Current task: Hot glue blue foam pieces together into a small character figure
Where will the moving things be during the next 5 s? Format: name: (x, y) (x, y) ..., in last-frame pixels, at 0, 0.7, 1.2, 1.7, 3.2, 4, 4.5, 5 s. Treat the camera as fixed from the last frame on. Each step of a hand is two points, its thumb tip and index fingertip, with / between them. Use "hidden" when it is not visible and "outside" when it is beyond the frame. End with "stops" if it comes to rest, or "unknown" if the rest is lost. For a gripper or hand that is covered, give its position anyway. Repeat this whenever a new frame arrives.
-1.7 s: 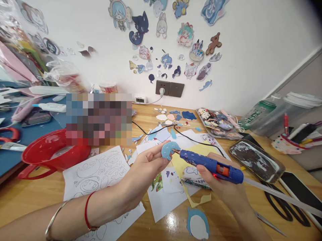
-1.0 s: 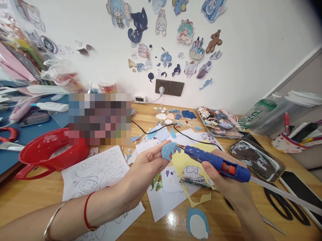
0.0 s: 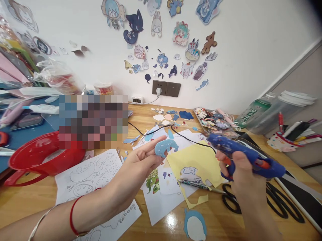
blue hot glue gun: (241, 154) (218, 142) (199, 140) (196, 148) stops
blue foam hair piece: (166, 147) (166, 149) (175, 155) (192, 184) (197, 223) stops
left hand: (165, 156)/(165, 136) (168, 158)/(170, 137) (172, 163)/(173, 144) (186, 196)/(194, 161) outside outside unknown
right hand: (232, 148)/(223, 159) (219, 160)/(212, 145) (208, 157)/(202, 133) (194, 166)/(188, 160) (196, 214)/(195, 215) (197, 212)/(198, 215) (196, 213)/(199, 217) (196, 211)/(197, 215)

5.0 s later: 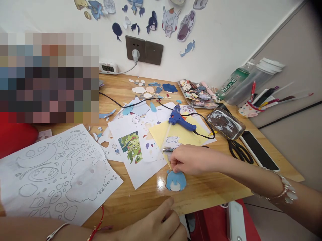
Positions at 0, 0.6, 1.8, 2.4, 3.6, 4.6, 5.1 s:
blue foam hair piece: (176, 179) (177, 179) (161, 141) (152, 138) (157, 127) (157, 132) (155, 129)
blue foam head piece with white face: (175, 186) (176, 186) (163, 149) (151, 144) (156, 133) (156, 138) (154, 135)
left hand: outside/(178, 238) (181, 230)/(179, 225) (161, 147)/(162, 146) (150, 134)/(148, 149) (116, 105)/(116, 124) (146, 136)/(151, 135) (114, 93)/(106, 111)
right hand: (177, 170)/(178, 173) (178, 167)/(179, 172) (161, 142)/(164, 139) (152, 133)/(153, 138) (161, 128)/(161, 122) (157, 135)/(156, 124) (160, 132)/(160, 122)

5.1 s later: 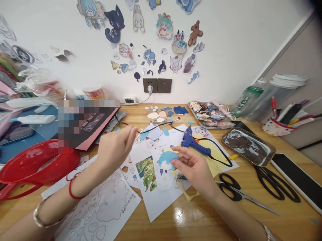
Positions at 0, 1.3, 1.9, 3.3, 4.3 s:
left hand: (134, 130)/(128, 144) (164, 160)/(166, 146) (154, 150)/(158, 145) (160, 152)/(163, 145) (168, 157)/(171, 166)
right hand: (172, 160)/(171, 149) (171, 161)/(171, 152) (169, 165)/(167, 156) (168, 163)/(170, 158) (177, 157)/(171, 155)

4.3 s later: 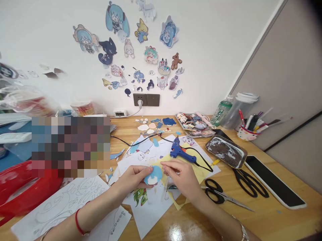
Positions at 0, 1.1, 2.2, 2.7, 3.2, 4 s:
blue foam hair piece: (154, 173) (152, 168) (150, 170) (145, 168) stops
blue foam head piece with white face: (153, 179) (151, 176) (149, 178) (144, 178) stops
thin yellow-handled craft tool: (215, 162) hidden hidden (152, 180) (149, 178) (151, 177)
left hand: (156, 167)/(160, 176) (152, 165)/(156, 166) (147, 168)/(150, 169) (142, 169)/(144, 171) (141, 168)/(143, 171) (139, 167)/(148, 168)
right hand: (165, 167)/(159, 166) (213, 154)/(211, 153) (199, 181)/(184, 170) (167, 189)/(157, 177) (162, 188)/(153, 175) (160, 183)/(155, 175)

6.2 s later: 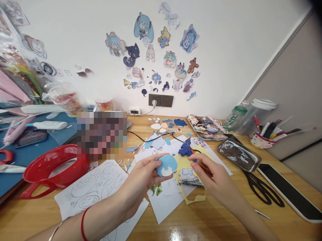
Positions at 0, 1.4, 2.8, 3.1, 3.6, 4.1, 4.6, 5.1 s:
blue foam hair piece: (168, 163) (171, 167) (169, 171) (173, 171) (171, 170) (177, 175) (172, 168) (169, 161)
blue foam head piece with white face: (167, 171) hidden hidden (168, 174) (167, 175) (171, 177) (166, 171) (166, 165)
thin yellow-handled craft tool: (204, 168) hidden (187, 193) (202, 189) (221, 182) (235, 178) (240, 179) (240, 179)
left hand: (164, 161)/(170, 156) (179, 175)/(185, 171) (177, 177)/(180, 185) (176, 175)/(179, 175) (170, 166)/(173, 173) (182, 181)/(185, 177) (165, 161)/(171, 160) (167, 171)/(177, 162)
right hand: (194, 164)/(189, 161) (180, 168)/(178, 174) (176, 176)/(175, 182) (201, 161)/(201, 168) (229, 166)/(225, 167) (223, 150)/(221, 159) (189, 149)/(182, 144) (171, 163)/(169, 158)

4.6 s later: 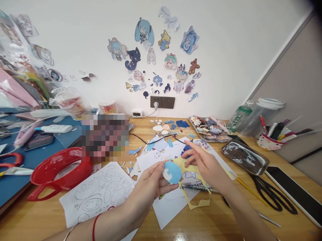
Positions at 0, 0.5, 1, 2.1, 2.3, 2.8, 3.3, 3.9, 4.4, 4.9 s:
blue hot glue gun: (187, 150) (187, 150) (187, 150) (187, 150) (191, 150) (199, 141) (228, 128) (198, 145) (200, 149) (206, 151)
blue foam hair piece: (174, 171) (171, 164) (172, 163) (172, 171) (177, 176) (157, 154) (166, 166) (188, 195) (191, 203) (173, 174)
blue foam head piece with white face: (168, 174) (168, 168) hidden (169, 166) (173, 172) (154, 152) (163, 164) hidden hidden hidden
left hand: (166, 164)/(173, 163) (169, 175)/(179, 165) (172, 168)/(175, 160) (177, 171)/(174, 173) (181, 179)/(178, 177) (161, 156)/(159, 158) (168, 167)/(167, 167) (172, 195)/(186, 197) (182, 201)/(185, 200) (174, 177)/(177, 176)
right hand: (191, 152)/(184, 147) (173, 166)/(171, 161) (175, 166)/(176, 165) (204, 168)/(197, 160) (201, 156)/(194, 147) (205, 147)/(202, 136) (222, 131)/(212, 126) (193, 155)/(186, 153) (191, 166)/(188, 159) (193, 166)/(192, 162)

